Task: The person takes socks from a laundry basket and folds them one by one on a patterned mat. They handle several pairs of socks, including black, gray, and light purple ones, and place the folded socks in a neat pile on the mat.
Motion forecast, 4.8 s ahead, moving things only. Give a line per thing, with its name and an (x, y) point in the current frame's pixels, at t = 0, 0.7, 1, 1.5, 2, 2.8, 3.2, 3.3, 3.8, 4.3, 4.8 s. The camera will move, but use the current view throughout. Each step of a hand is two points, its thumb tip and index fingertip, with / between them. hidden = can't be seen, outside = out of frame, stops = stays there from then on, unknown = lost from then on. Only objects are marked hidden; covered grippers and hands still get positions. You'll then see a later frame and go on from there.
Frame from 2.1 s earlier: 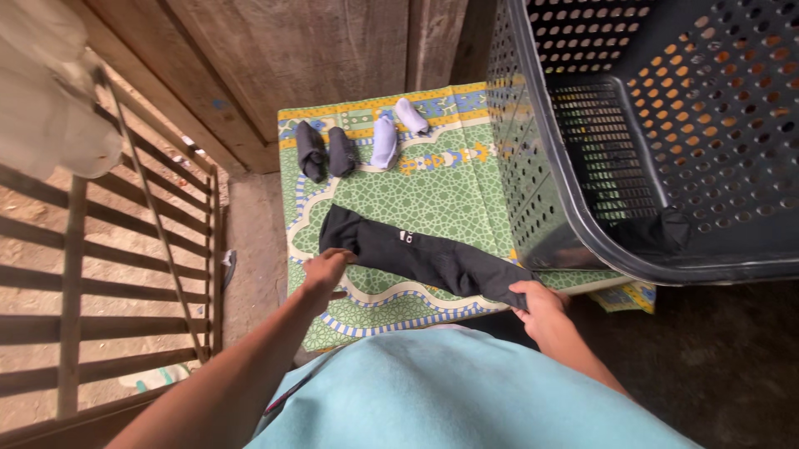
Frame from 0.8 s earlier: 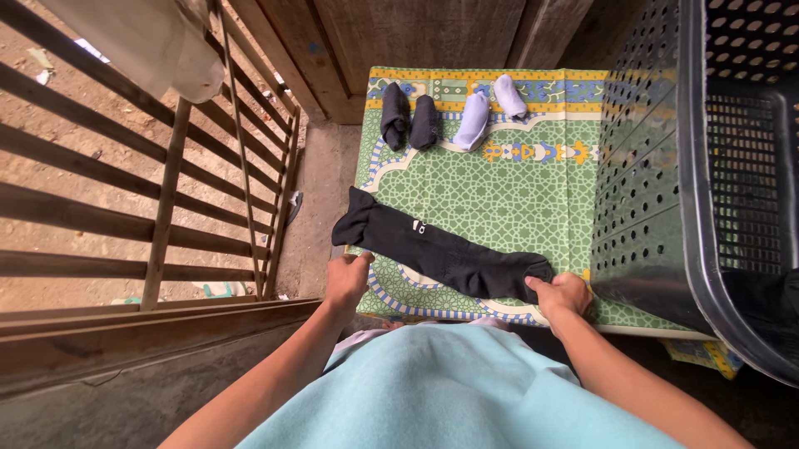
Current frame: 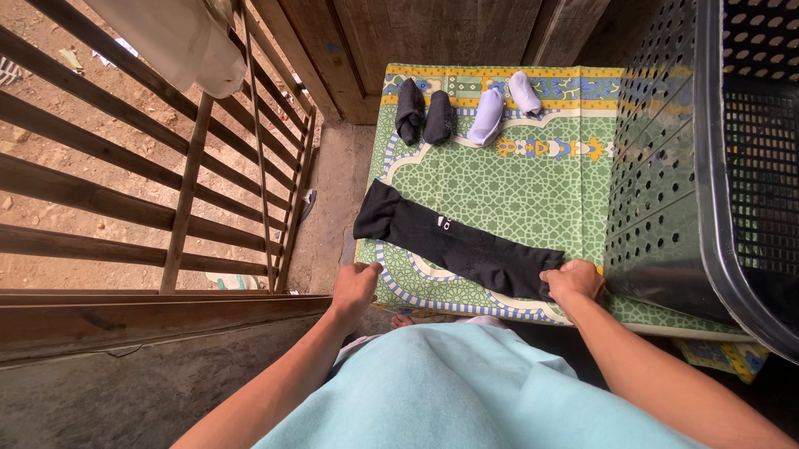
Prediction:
long black socks with white logo: (458, 247) (447, 246) (439, 242) (446, 241) (437, 240) (431, 235) (424, 230) (420, 231) (426, 231) (424, 232) (404, 226)
left hand: (378, 265)/(377, 273) (383, 267)/(383, 271) (375, 271)/(373, 276) (378, 274)/(380, 281) (368, 280)/(369, 287) (361, 282)/(363, 289) (364, 281)/(364, 288) (363, 281)/(363, 288) (355, 289)/(357, 301) (359, 297)/(362, 308) (440, 286)/(427, 243)
right hand: (545, 276)/(557, 276) (523, 270)/(534, 268) (505, 259)/(508, 264) (508, 266)/(510, 269) (500, 260)/(513, 265) (484, 252)/(495, 259) (470, 246)/(474, 252) (464, 248)/(469, 253) (465, 245)/(467, 248) (463, 245)/(482, 255) (445, 242)/(446, 244)

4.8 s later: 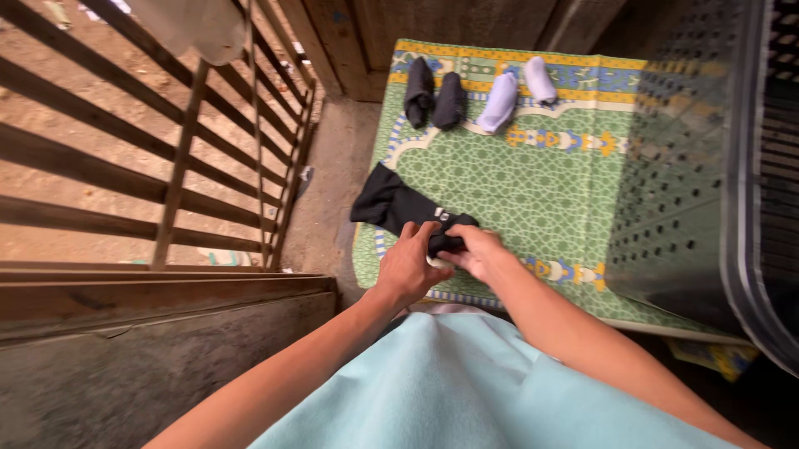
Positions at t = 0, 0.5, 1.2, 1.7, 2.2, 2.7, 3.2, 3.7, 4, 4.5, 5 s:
long black socks with white logo: (409, 212) (427, 223) (445, 235) (472, 236) (474, 231) (488, 215) (487, 197) (499, 173) (492, 177) (498, 191) (509, 182)
left hand: (445, 275)/(434, 231) (454, 251)/(447, 249) (432, 225)/(443, 228) (462, 226)/(466, 227) (460, 199)/(475, 203) (461, 190)/(490, 196) (459, 183)/(494, 185) (494, 177)/(502, 167) (454, 163)/(495, 165) (473, 168)/(488, 166) (491, 172)/(496, 163)
right hand: (450, 230)/(450, 232) (471, 251)/(476, 198) (472, 274)/(468, 259) (489, 250)/(486, 235) (488, 240)/(485, 237) (496, 247)/(505, 222) (502, 216)/(502, 207) (500, 208)/(514, 194) (509, 197)/(510, 191) (510, 183)/(538, 147) (567, 164)/(544, 176)

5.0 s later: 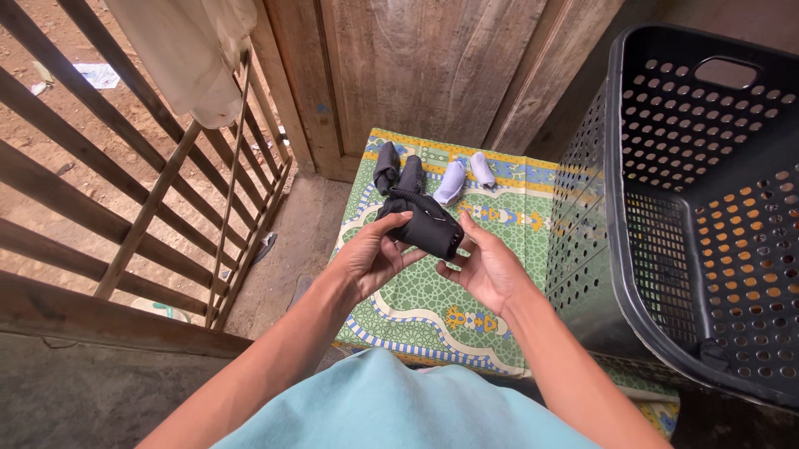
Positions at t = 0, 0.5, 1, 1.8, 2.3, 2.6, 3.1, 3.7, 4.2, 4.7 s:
long black socks with white logo: (422, 226) (412, 220) (404, 214) (435, 214) (405, 237) (379, 255) (382, 230) (426, 229) (423, 240) (420, 241)
left hand: (406, 215)/(413, 211) (398, 207)/(401, 207) (389, 198)/(393, 199) (438, 207)/(416, 186) (399, 225)/(385, 229) (377, 235)/(367, 238) (383, 213)/(374, 213) (404, 204)/(401, 204) (434, 224)/(440, 231) (425, 236)/(406, 207)
right hand: (463, 212)/(450, 224) (452, 231)/(445, 231) (428, 237)/(431, 230) (468, 196)/(473, 209) (417, 220)/(430, 226) (397, 257)/(414, 258) (394, 236)/(409, 237) (432, 229)/(428, 235) (444, 222)/(451, 239) (443, 226)/(453, 237)

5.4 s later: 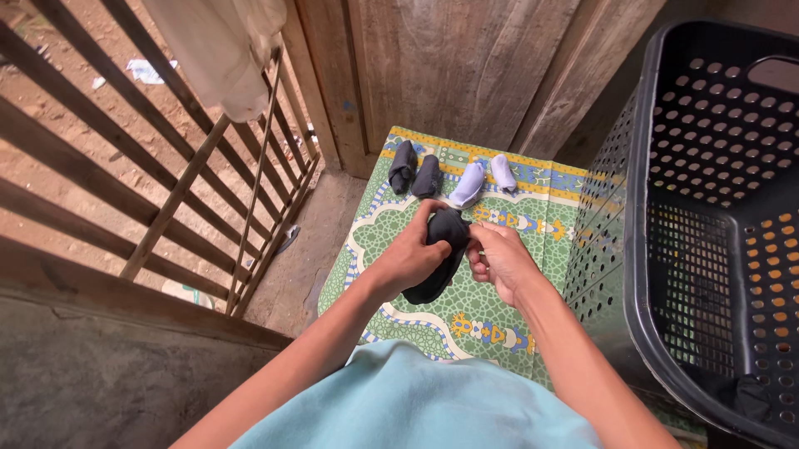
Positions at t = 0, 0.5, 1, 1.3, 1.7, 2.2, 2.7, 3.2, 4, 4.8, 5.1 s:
long black socks with white logo: (438, 256) (446, 281) (433, 305) (425, 310) (439, 290) (429, 253) (413, 279) (438, 249) (430, 255) (445, 260) (458, 258)
left hand: (447, 250)/(449, 214) (464, 239)/(445, 242) (462, 281)/(426, 257) (444, 281)/(421, 265) (430, 254)/(421, 256) (410, 237)/(406, 236) (395, 260)/(395, 258) (417, 231)/(425, 236) (419, 220)/(423, 231) (433, 216)/(434, 223) (459, 221)/(461, 234)
right hand: (466, 226)/(464, 239) (464, 229)/(476, 253) (453, 273)/(469, 282) (449, 279)/(470, 285) (437, 262)/(438, 247) (413, 270)/(430, 244) (414, 281)/(422, 267) (441, 248)/(452, 237) (446, 233)/(435, 272) (472, 230)/(437, 261) (451, 254)/(444, 276)

